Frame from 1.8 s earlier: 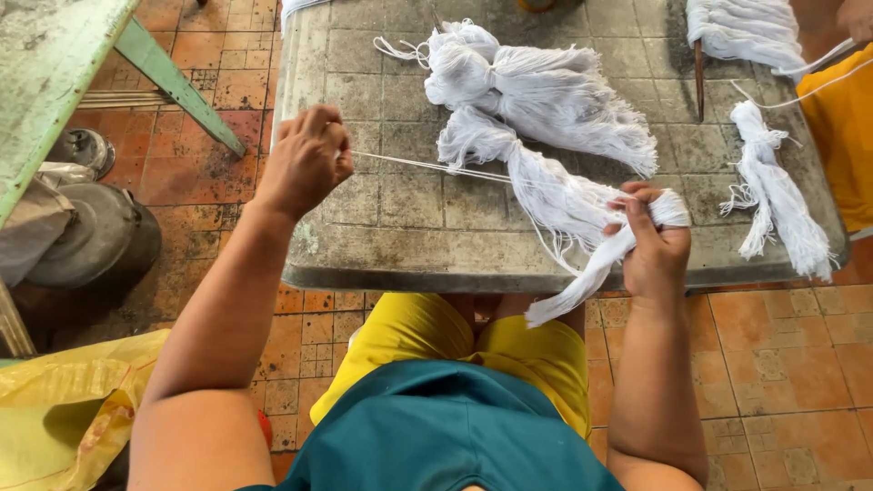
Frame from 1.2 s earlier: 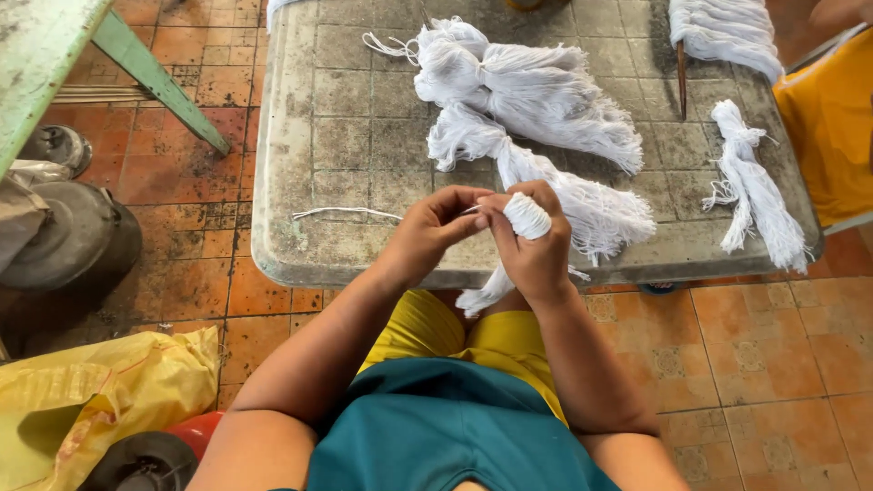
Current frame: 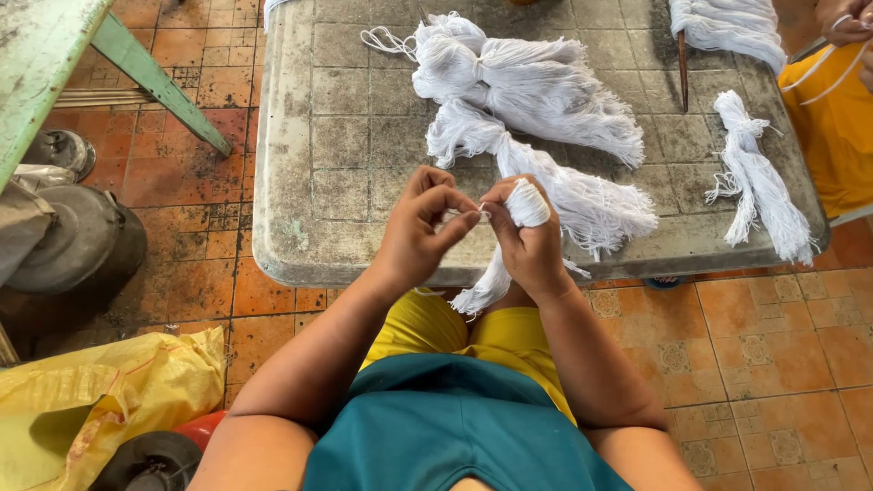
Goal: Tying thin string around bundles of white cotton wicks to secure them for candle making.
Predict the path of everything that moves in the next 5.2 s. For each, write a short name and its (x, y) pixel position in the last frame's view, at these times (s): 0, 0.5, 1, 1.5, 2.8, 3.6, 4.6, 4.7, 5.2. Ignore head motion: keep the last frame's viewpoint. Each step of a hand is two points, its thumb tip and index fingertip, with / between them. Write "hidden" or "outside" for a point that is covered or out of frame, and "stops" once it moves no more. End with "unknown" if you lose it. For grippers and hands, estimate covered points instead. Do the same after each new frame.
small folded bunch of white wicks: (524, 211) (510, 232) (495, 238) hidden (511, 175) (552, 162) (609, 187) stops
medium tied bundle of white wicks: (546, 175) (546, 175) (546, 175) (546, 175) (574, 176) (592, 179) (530, 165) stops
thin white string: (457, 215) (478, 213) hidden hidden hidden hidden hidden hidden hidden
thin white string: hidden hidden hidden hidden hidden (158, 200) (467, 199) (466, 200) (458, 197)
left hand: (474, 217)/(472, 213) (475, 210)/(472, 204) (489, 224)/(496, 235) (481, 289)/(476, 289) (446, 152)/(442, 151) (194, 100)/(214, 86) (321, 151)/(322, 147) (343, 162)/(344, 157) (343, 188)/(339, 187)
right hand: (486, 199)/(485, 198) (508, 204)/(500, 214) (556, 191)/(556, 157) unknown

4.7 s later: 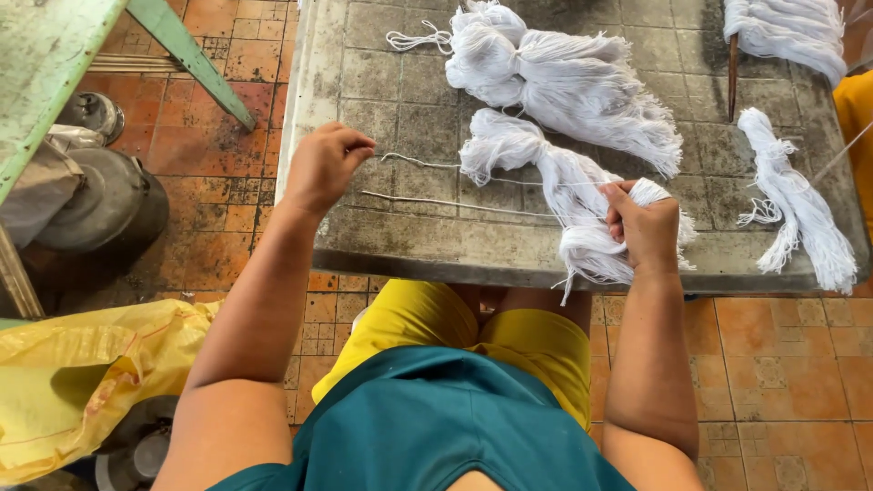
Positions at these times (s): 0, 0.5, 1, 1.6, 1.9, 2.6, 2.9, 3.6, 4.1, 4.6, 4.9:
small folded bunch of white wicks: (644, 198) (640, 199) (634, 225) (551, 208) (571, 208) (552, 208) (564, 213) (549, 224) (669, 224) (613, 165) (581, 165)
medium tied bundle of white wicks: (565, 175) (565, 175) (565, 175) (565, 175) (565, 175) (565, 175) (565, 175) (565, 175) (565, 175) (569, 177) (619, 196)
thin white string: (491, 198) (484, 195) (476, 189) (405, 199) (413, 197) (406, 209) (408, 208) (504, 206) (556, 213) hidden hidden
left hand: (370, 150)/(371, 145) (368, 177)/(364, 175) (366, 187)/(355, 185) (502, 188)/(514, 161) (511, 204)/(511, 197) (506, 190)/(505, 182) (505, 199)/(505, 204) (522, 206)/(520, 197) (511, 221)/(510, 221) (468, 141)/(463, 137) (357, 97)/(352, 98)
right hand: (608, 185)/(606, 189) (604, 188)/(603, 192) (634, 188)/(626, 197) (509, 199)/(510, 199) (518, 198)/(524, 195) (512, 204)/(513, 208) (521, 199)/(522, 199) (569, 193)/(555, 210) (768, 216)/(750, 200) (567, 173)/(572, 146) (541, 169)/(549, 140)

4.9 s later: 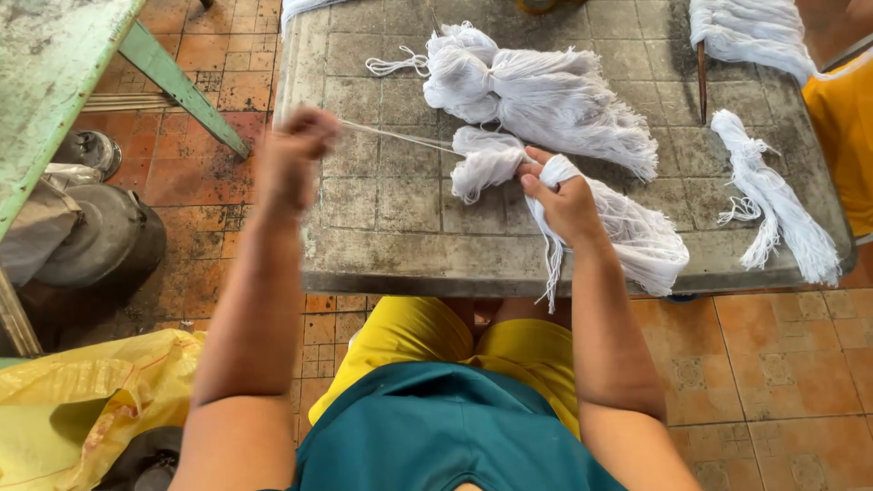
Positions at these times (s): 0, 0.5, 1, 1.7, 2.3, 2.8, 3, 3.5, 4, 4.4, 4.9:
small folded bunch of white wicks: (559, 175) (530, 201) (536, 217) (585, 249) (582, 253) (628, 247) (582, 229) (557, 228) (533, 225) (539, 234) (552, 227)
medium tied bundle of white wicks: (587, 202) (568, 188) stops
thin white string: (402, 136) (227, 182) (391, 197) (464, 216) (459, 211) (473, 190) (455, 220) (397, 218) (386, 229) (388, 232) (395, 234)
left hand: (336, 124)/(331, 125) (344, 178)/(338, 183) (486, 220)/(479, 235) (326, 194)/(323, 193) (372, 193)/(366, 191) (349, 180)/(338, 180) (369, 183)/(373, 186) (498, 226)/(495, 220) (488, 211)/(485, 206) (486, 232)/(486, 234) (495, 228)/(492, 223)
right hand: (520, 181)/(527, 152) (487, 211)/(486, 183) (501, 217)/(498, 221) (610, 201)/(599, 208) (608, 205)/(597, 208) (643, 202)/(648, 207) (541, 215)/(549, 221) (508, 218)/(507, 217) (496, 225)/(495, 225) (503, 222)/(502, 223) (521, 218)/(516, 230)

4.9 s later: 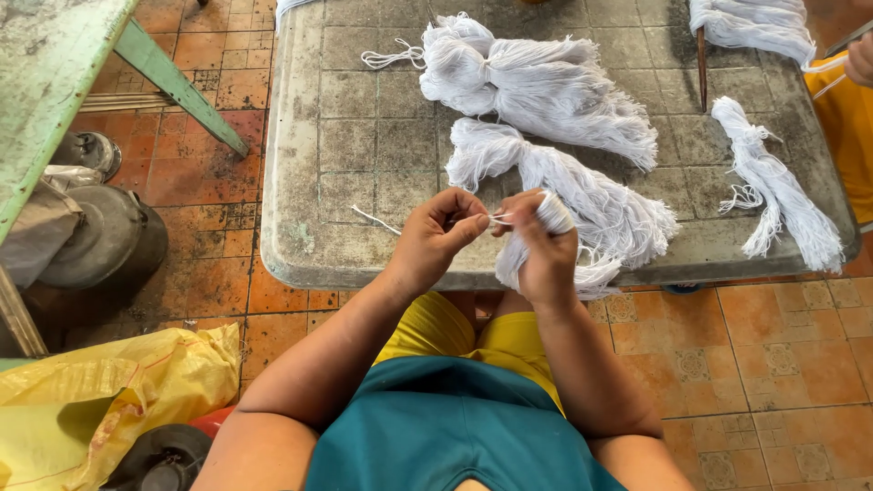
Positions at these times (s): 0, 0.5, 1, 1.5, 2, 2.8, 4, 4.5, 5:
small folded bunch of white wicks: (546, 218) (549, 246) (754, 191) (590, 183) (588, 183) (555, 191) (582, 240) (585, 240) (615, 231)
thin white string: (389, 228) (412, 233) hidden hidden hidden hidden hidden hidden hidden
thin white string: hidden hidden hidden hidden hidden (209, 130) (460, 255) (466, 247) (445, 179)
left hand: (489, 220)/(486, 215) (507, 229)/(506, 230) (466, 174)/(463, 171) (477, 167)/(471, 169) (481, 165)/(473, 167) (300, 128)/(314, 136) (358, 246)/(354, 242) (367, 219)/(358, 219) (311, 177)/(305, 176)
right hand: (515, 210)/(510, 223) (541, 271)/(527, 256) (728, 166)/(800, 129) (551, 181)/(565, 151) (546, 185)/(561, 155) (512, 184)/(513, 169) (579, 182)/(577, 187) (579, 186)/(576, 191) (610, 183)/(612, 186)

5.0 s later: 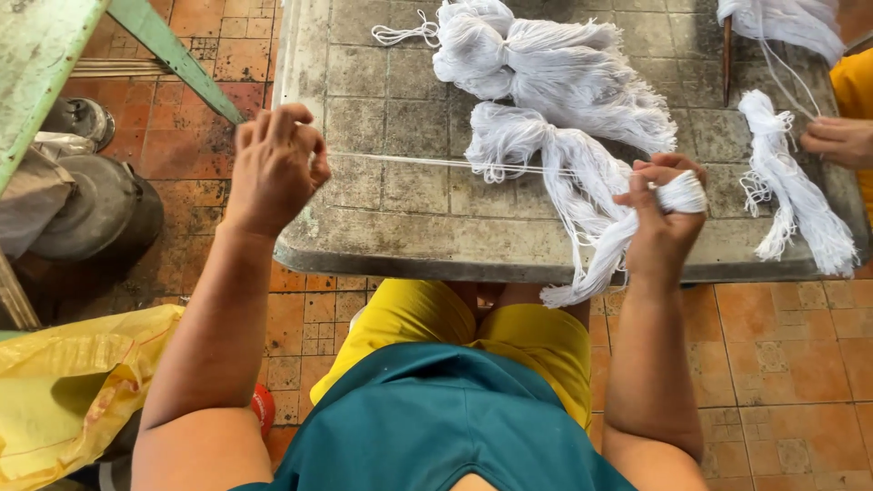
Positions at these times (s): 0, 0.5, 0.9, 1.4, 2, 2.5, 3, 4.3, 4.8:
small folded bunch of white wicks: (630, 225) (553, 215) (515, 257) (557, 216) (567, 218) (521, 245) hidden (516, 196) (529, 198)
thin white string: (457, 164) (395, 201) (400, 204) (398, 206) (401, 209) (405, 207) hidden hidden hidden
thin white string: hidden hidden hidden hidden hidden hidden hidden (366, 172) (379, 184)
left hand: (316, 156)/(311, 155) (517, 211)/(519, 189) (521, 234)/(522, 228) (503, 202)/(507, 201) (510, 205)/(507, 198) (517, 208)/(520, 203) (489, 202)/(483, 207) (448, 155)/(444, 161) (466, 163)/(465, 167)
right hand: (629, 175)/(631, 178) (510, 202)/(510, 198) (505, 212)/(506, 228) (517, 202)/(519, 204) (526, 203)/(523, 206) (591, 221)/(573, 229) unknown

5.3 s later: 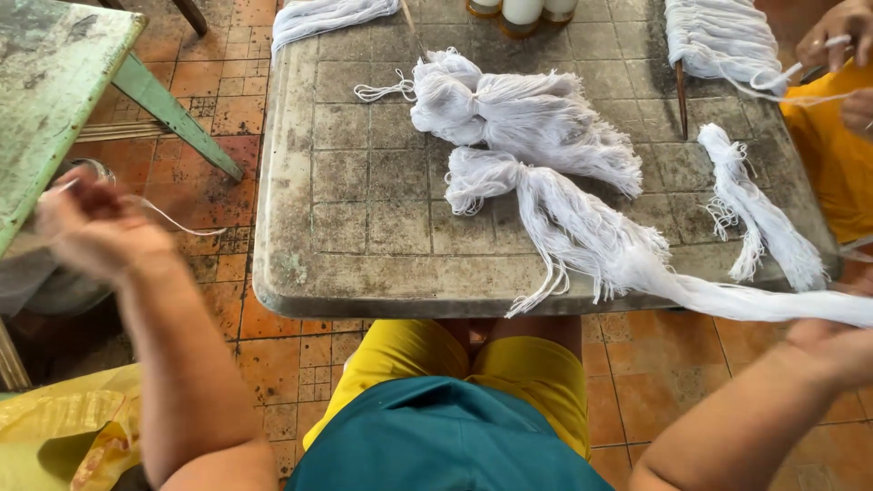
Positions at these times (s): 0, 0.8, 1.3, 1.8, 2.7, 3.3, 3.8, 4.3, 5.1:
small folded bunch of white wicks: (524, 244) (561, 258) (543, 261) (573, 281) (576, 281) (559, 268) (610, 295) (529, 263) (485, 293)
thin white string: (170, 221) (357, 246) (480, 263) (439, 228) (483, 233) (447, 217) (484, 234) (466, 239) (411, 223)
left hand: (68, 188)/(76, 181) (439, 252)/(445, 255) (476, 262)/(485, 261) (334, 228)/(331, 235) (417, 231)/(415, 228) (364, 215)/(359, 213) (380, 214)/(358, 181) (462, 218)/(474, 216) (484, 268)/(487, 266)

